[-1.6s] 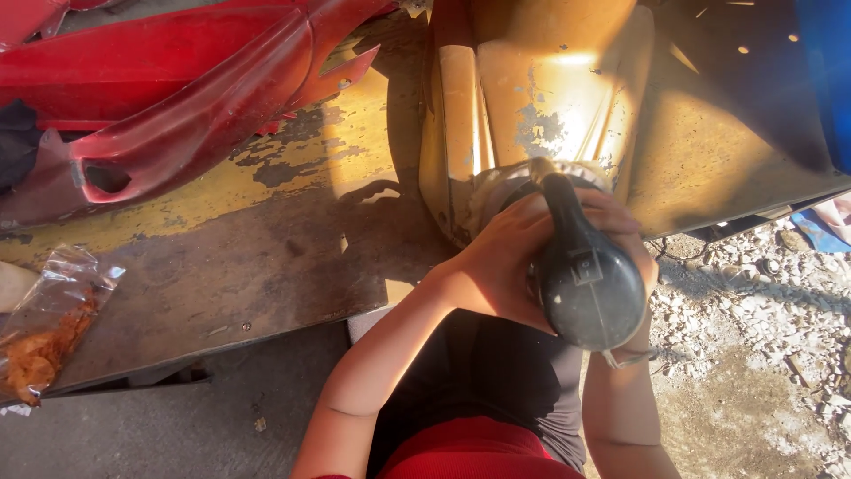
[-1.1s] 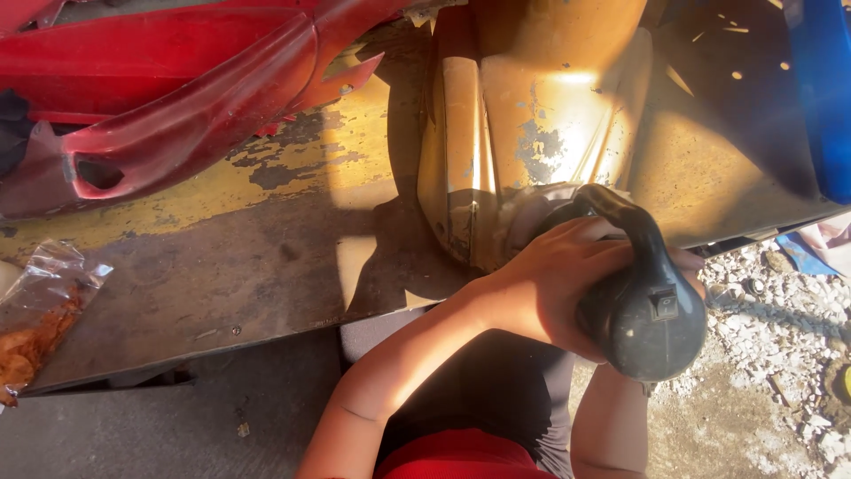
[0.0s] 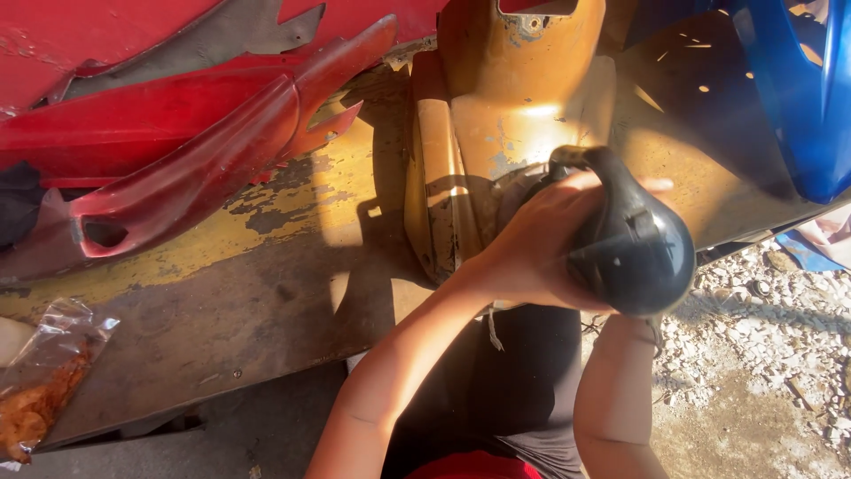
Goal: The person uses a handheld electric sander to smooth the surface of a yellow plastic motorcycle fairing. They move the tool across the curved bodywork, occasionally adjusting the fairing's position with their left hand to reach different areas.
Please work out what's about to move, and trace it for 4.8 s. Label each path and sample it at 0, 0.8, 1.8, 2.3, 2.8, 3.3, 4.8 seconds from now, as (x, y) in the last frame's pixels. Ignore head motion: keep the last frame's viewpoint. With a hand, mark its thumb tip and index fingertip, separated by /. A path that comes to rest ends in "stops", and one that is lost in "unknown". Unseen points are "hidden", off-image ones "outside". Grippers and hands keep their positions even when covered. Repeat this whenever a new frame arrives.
black electric sander with wool pad: (609, 233) (537, 190) (511, 132) (554, 113) (576, 107) (570, 110) (611, 124)
left hand: (620, 313)/(647, 202) (555, 266)/(554, 129) (530, 210)/(498, 68) (571, 196)/(551, 50) (596, 178)/(582, 41) (613, 156)/(593, 35) (663, 157)/(668, 69)
right hand: (567, 236)/(575, 220) (542, 180)/(542, 143) (494, 199)/(531, 86) (527, 178)/(573, 84) (539, 170)/(560, 115) (523, 165)/(587, 88) (566, 157)/(615, 95)

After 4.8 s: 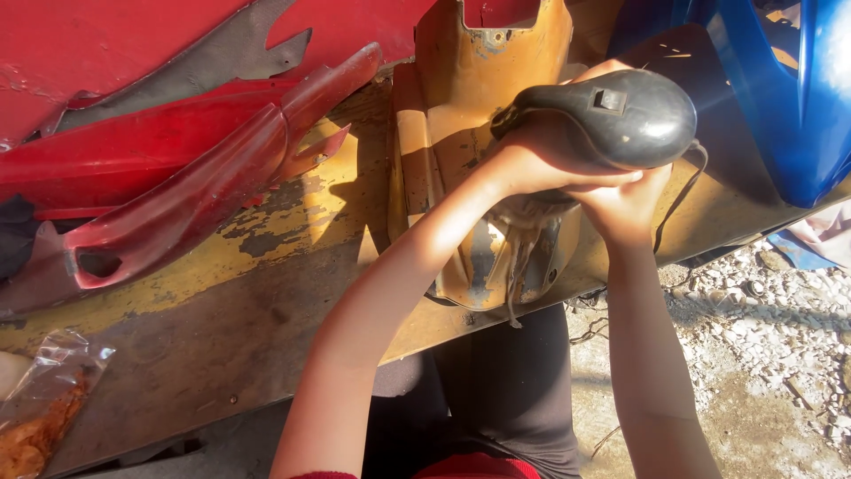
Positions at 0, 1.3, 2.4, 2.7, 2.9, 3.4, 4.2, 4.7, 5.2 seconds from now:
black electric sander with wool pad: (592, 140) (527, 107) (375, 102) (350, 100) (354, 112) (361, 161) (362, 198) (390, 226) (614, 286)
left hand: (641, 170)/(640, 89) (551, 149)/(573, 84) (428, 126)/(402, 75) (398, 115)/(377, 81) (397, 122)/(377, 88) (411, 173)/(372, 116) (418, 214)/(400, 174) (443, 243)/(419, 190) (426, 310)/(424, 294)
right hand: (552, 171)/(595, 112) (549, 90)/(553, 70) (378, 146)/(378, 51) (355, 139)/(343, 57) (356, 157)/(342, 80) (364, 198)/(369, 113) (370, 227)/(372, 155) (402, 248)/(402, 193) (590, 301)/(675, 256)

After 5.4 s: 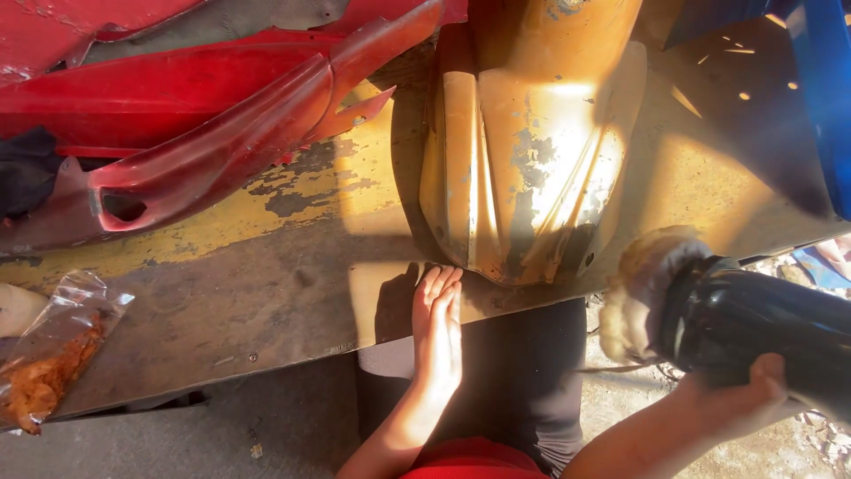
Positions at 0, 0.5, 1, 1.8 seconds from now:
black electric sander with wool pad: (731, 326) (739, 334) (734, 344) (543, 204)
yellow motorcycle fairing: (536, 130) (540, 139) (516, 159) (516, 159)
left hand: (447, 285)/(446, 267) (432, 246)/(455, 237) (379, 243)/(366, 232) (568, 259)/(566, 122)
right hand: (759, 362)/(840, 335) (758, 368)/(846, 344) (745, 372)/(839, 344) (510, 220)/(557, 163)

